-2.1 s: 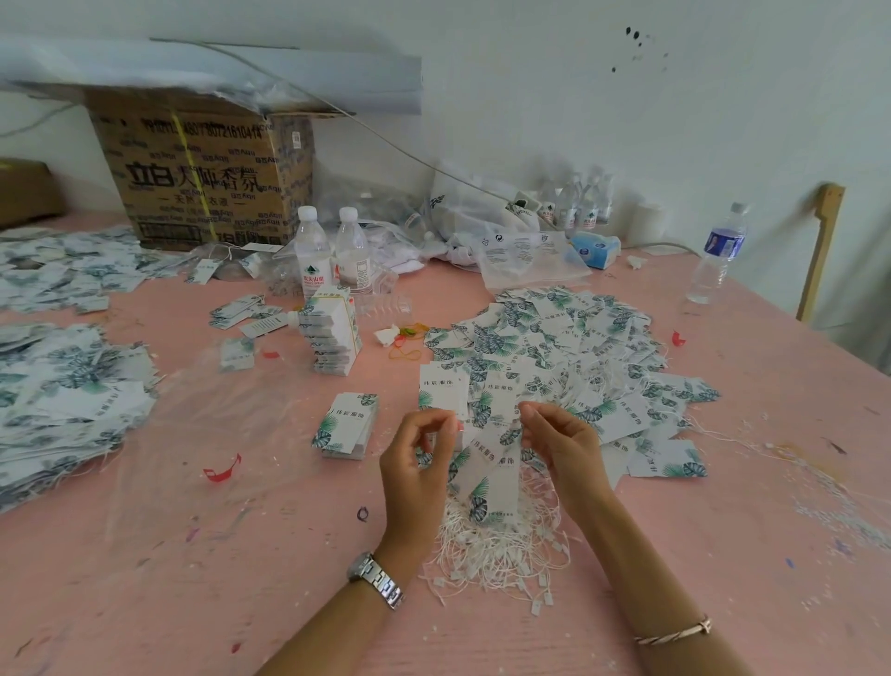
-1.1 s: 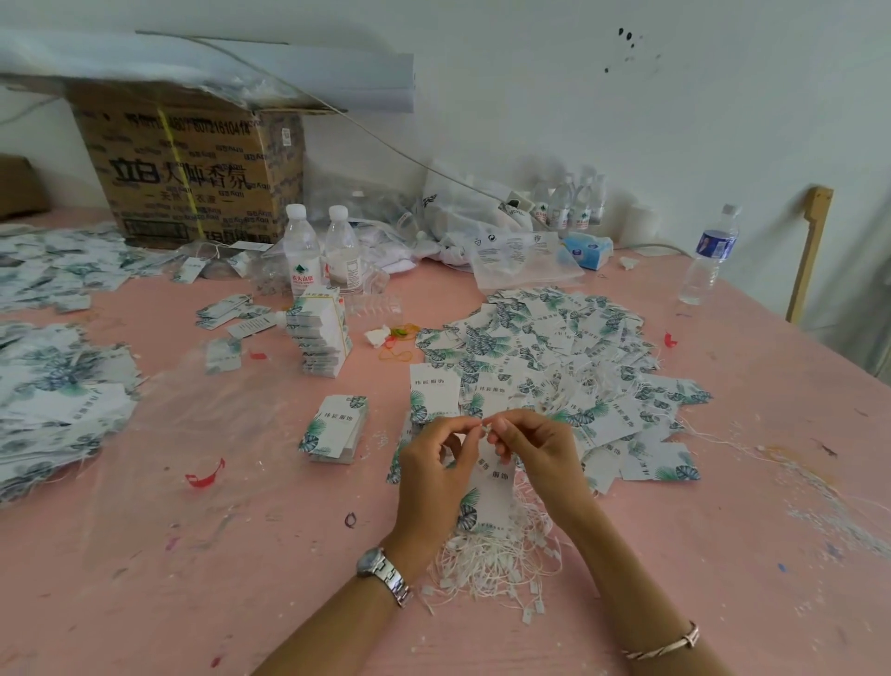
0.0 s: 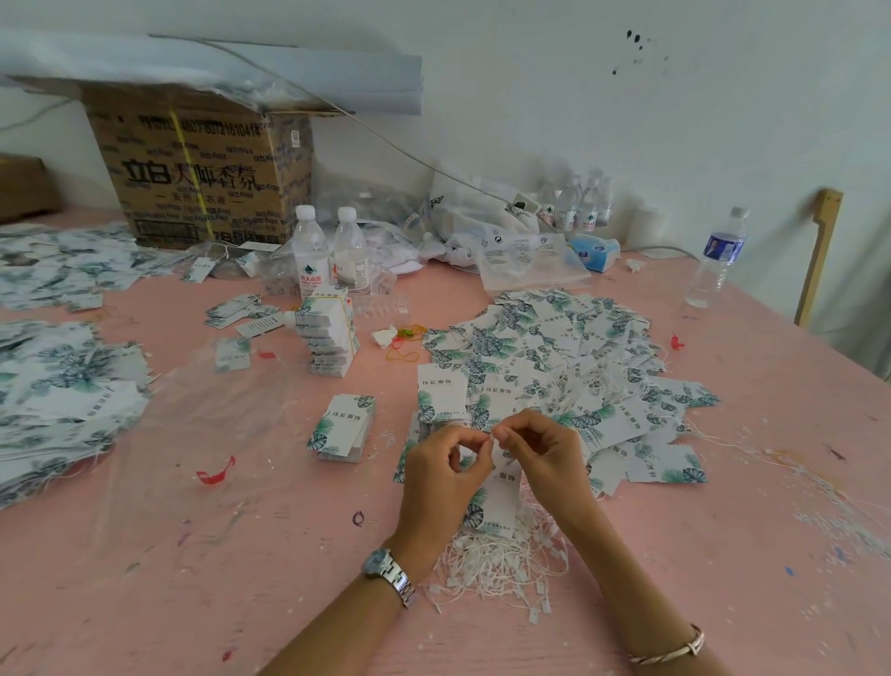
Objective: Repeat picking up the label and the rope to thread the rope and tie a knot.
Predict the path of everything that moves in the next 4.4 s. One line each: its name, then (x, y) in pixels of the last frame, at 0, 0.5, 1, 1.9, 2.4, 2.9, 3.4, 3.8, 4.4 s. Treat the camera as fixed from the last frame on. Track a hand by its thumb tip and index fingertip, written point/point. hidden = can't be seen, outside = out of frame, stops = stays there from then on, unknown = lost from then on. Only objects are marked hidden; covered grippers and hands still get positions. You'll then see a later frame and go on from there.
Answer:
white leaf-print label pair: (497, 492) (496, 494) (497, 492) (496, 497) (492, 503) (502, 498) (509, 490) (488, 448) (531, 392)
white string with plastic tab: (494, 438) (494, 439) (497, 443) (495, 447) (502, 435) (540, 421) (548, 415) (516, 409) hidden
left hand: (487, 442)/(488, 441) (486, 442)/(490, 440) (495, 442)/(493, 443) (492, 446)/(493, 448) (502, 439)/(491, 426) (491, 450)/(501, 419) (501, 455)/(513, 435) (467, 420)/(460, 392) (465, 423)/(453, 406)
right hand: (496, 429)/(492, 433) (493, 433)/(493, 436) (494, 432)/(493, 441) (494, 439)/(491, 446) (506, 424)/(508, 446) (555, 400)/(554, 413) (567, 395)/(565, 400) (523, 412)/(515, 416) (547, 406)/(552, 400)

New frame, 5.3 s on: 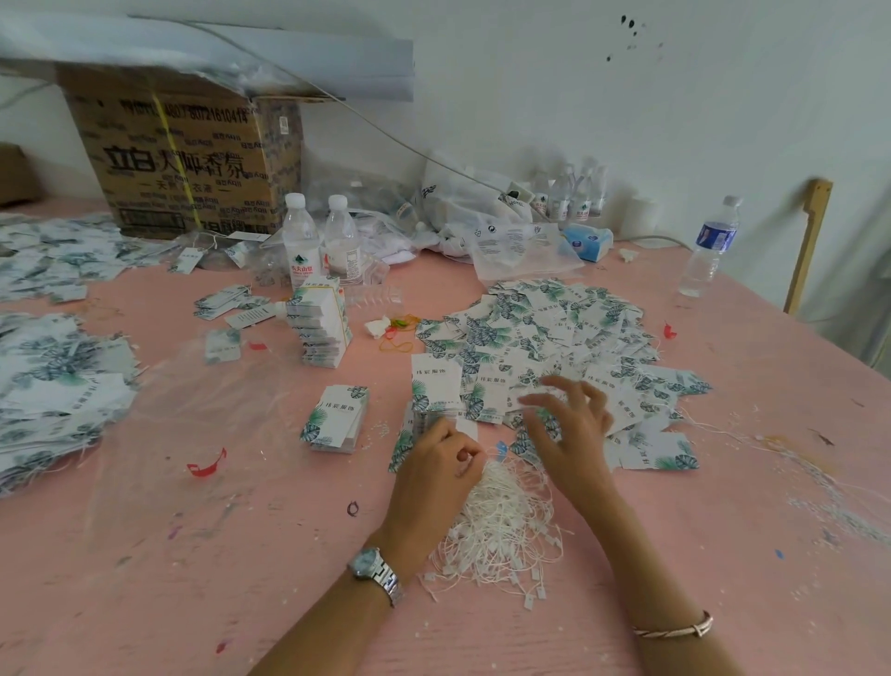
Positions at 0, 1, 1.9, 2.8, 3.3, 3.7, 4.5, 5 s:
white leaf-print label: (436, 382) (436, 382) (436, 382) (436, 382) (437, 387) (438, 389) (490, 439) (472, 449)
white string with plastic tab: (486, 461) (500, 444) (504, 420) (481, 431) (490, 428) (501, 421) (507, 411) (503, 404)
left hand: (484, 448)/(477, 450) (500, 446)/(491, 454) (486, 431)/(477, 438) (456, 418)/(437, 396) (434, 416)/(437, 404) (441, 418)/(440, 402) (462, 410)/(451, 385) (451, 407)/(449, 397)
right hand: (525, 411)/(521, 400) (516, 403)/(506, 412) (523, 398)/(519, 399) (482, 428)/(483, 435) (490, 421)/(489, 431) (499, 415)/(497, 424) (508, 407)/(504, 413) (512, 402)/(502, 410)

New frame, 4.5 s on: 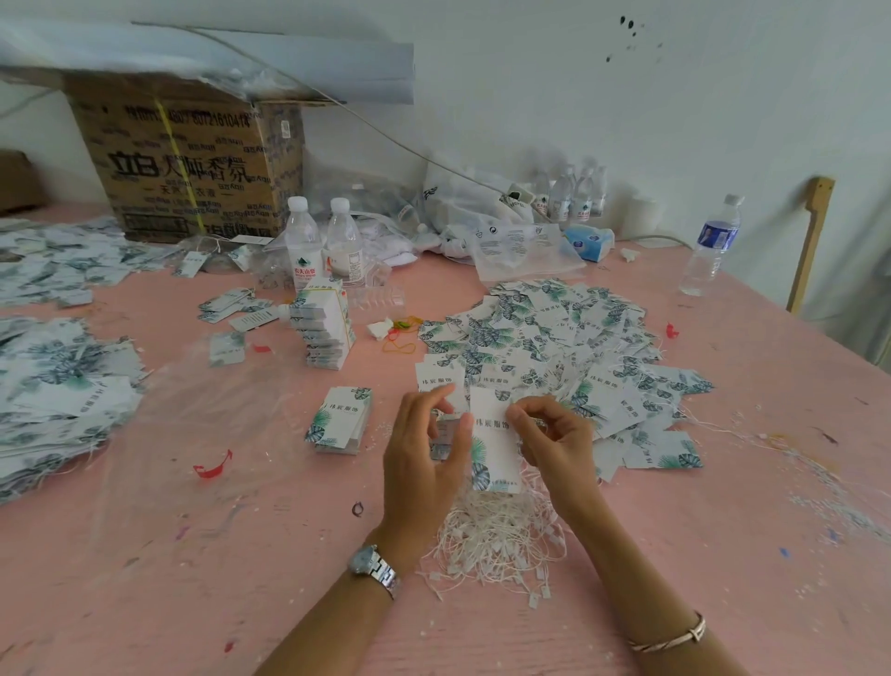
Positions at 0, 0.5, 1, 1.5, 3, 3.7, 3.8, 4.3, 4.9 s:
white leaf-print label: (494, 439) (476, 449) (486, 465) (494, 466) (496, 476) stops
small white leaf-print label: (338, 415) (338, 415) (338, 415) (338, 415) (338, 415) (338, 415) (347, 408) (344, 395) (481, 417)
white string with plastic tab: (511, 411) (507, 404) (501, 412) (497, 416) (488, 422) (495, 424) (494, 423) (497, 422) (512, 419)
left hand: (466, 411)/(455, 386) (455, 408)/(453, 397) (476, 416)/(475, 407) (492, 428)/(483, 411) (470, 412)/(463, 408) (367, 421)/(338, 412) (363, 420)/(340, 414) (349, 400)/(345, 395) (476, 423)/(474, 421)
right hand: (512, 407)/(507, 413) (515, 402)/(506, 410) (500, 417)/(485, 431) (502, 428)/(493, 430) (497, 419)/(492, 429) (497, 420)/(496, 433) (496, 420)/(495, 432) (499, 419)/(493, 431) (505, 412)/(493, 422)

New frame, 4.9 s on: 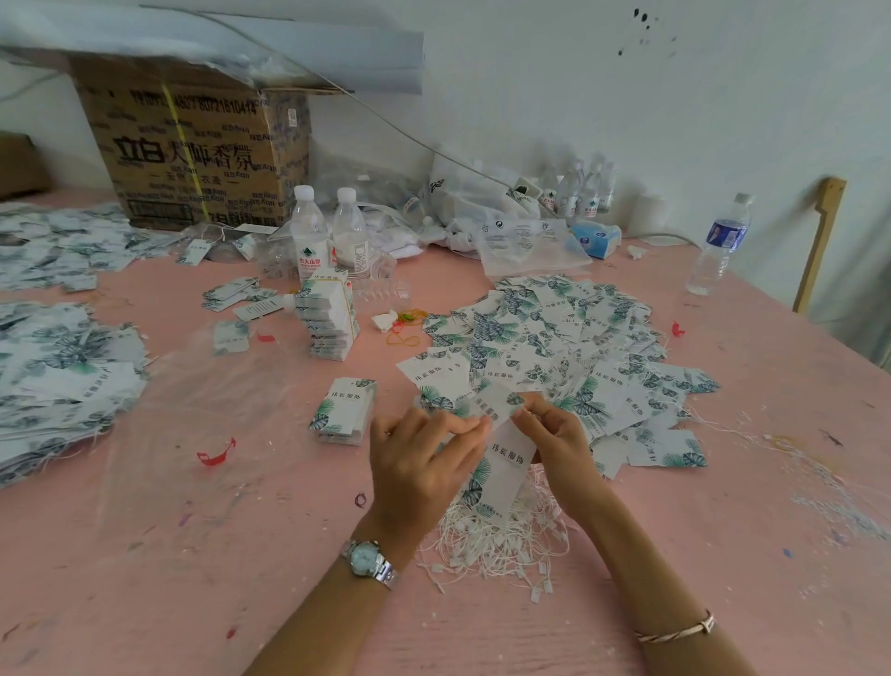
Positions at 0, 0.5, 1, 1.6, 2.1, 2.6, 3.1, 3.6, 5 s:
small white leaf-print label: (490, 410) (502, 416) (504, 420) (512, 437) (506, 441) (497, 450) (500, 445) hidden hidden
white string with plastic tab: (517, 414) hidden hidden (525, 413) (503, 414) (492, 419) (499, 410) (495, 409) (497, 419)
left hand: (481, 417)/(479, 414) (490, 424)/(490, 425) (494, 429)/(494, 427) (503, 425)/(503, 408) (493, 415)/(486, 415) (461, 413)/(458, 416) (453, 408)/(453, 408) (481, 416)/(478, 399) (492, 423)/(488, 417)
right hand: (510, 406)/(498, 416) (522, 400)/(502, 403) (516, 404)/(501, 405) (516, 414)/(505, 418) (509, 413)/(496, 415) (525, 429)/(506, 420) (535, 414)/(533, 395) (527, 409)/(519, 390) (502, 416)/(515, 404)

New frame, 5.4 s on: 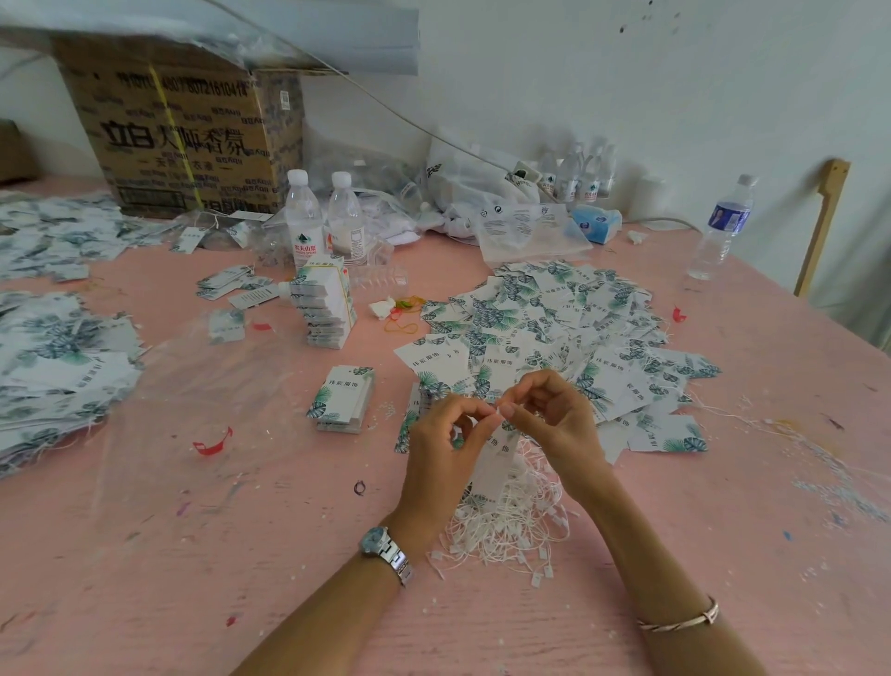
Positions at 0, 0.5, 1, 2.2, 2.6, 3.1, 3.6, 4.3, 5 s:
white leaf-print label: (493, 459) (495, 464) (496, 456) (469, 407) (506, 368) (595, 382) (605, 385) stops
white string with plastic tab: hidden hidden hidden hidden hidden hidden (480, 425) (491, 411) (470, 385)
left hand: (499, 415)/(492, 413) (498, 420)/(493, 421) (481, 404)/(490, 388) (445, 386)/(439, 380) (456, 393)/(450, 390) (468, 400)/(463, 399) (473, 397)/(480, 403) (484, 411)/(483, 420) (415, 374)/(430, 366)
right hand: (500, 405)/(513, 396) (499, 414)/(511, 398) (527, 392)/(535, 380) (472, 424)/(492, 400) (530, 386)/(530, 379) (592, 393)/(607, 382) (491, 441)/(477, 436) (492, 407)/(495, 412) (514, 400)/(516, 407)

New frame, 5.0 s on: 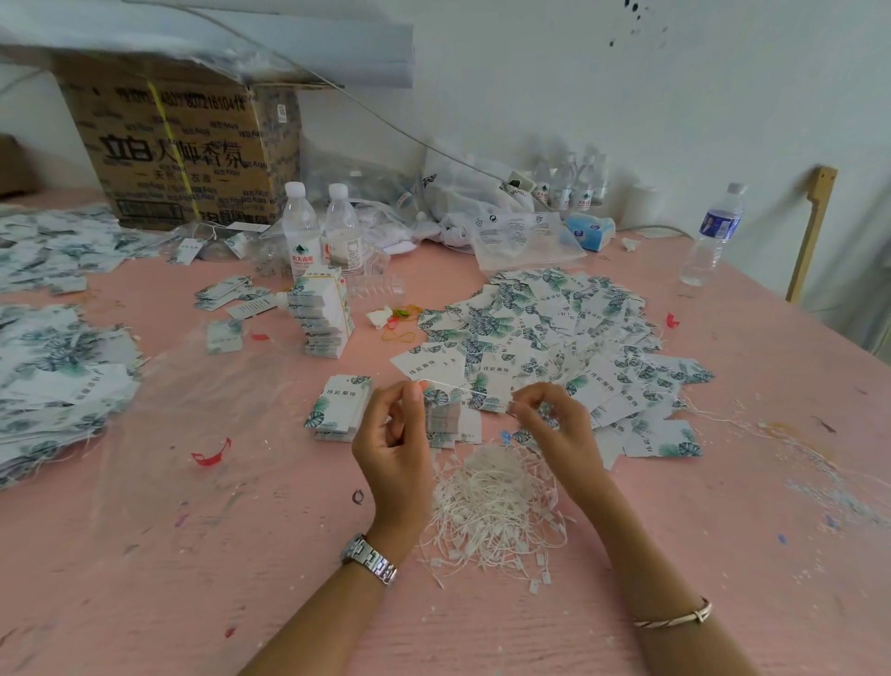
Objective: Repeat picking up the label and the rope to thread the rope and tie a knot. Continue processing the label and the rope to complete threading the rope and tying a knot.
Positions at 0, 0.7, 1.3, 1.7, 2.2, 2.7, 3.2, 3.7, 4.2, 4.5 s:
white leaf-print label: (430, 368) (430, 368) (430, 368) (430, 368) (430, 368) (434, 370) (437, 374) (436, 375) (439, 375) (449, 374)
white string with plastic tab: (466, 393) (505, 410) (477, 425) (499, 412) (520, 401) (515, 398) stops
left hand: (412, 382)/(427, 375) (464, 406)/(463, 422) (473, 409)/(461, 447) (463, 402)/(440, 390) (423, 413)/(434, 392) (436, 406)/(436, 391) (435, 404)/(433, 388) (430, 405)/(427, 381) (427, 407)/(432, 389) (435, 388)/(438, 381)
right hand: (511, 407)/(512, 414) (550, 407)/(555, 413) (474, 432)/(476, 428) (497, 409)/(499, 410) (521, 396)/(529, 402) (518, 398)/(526, 404) stops

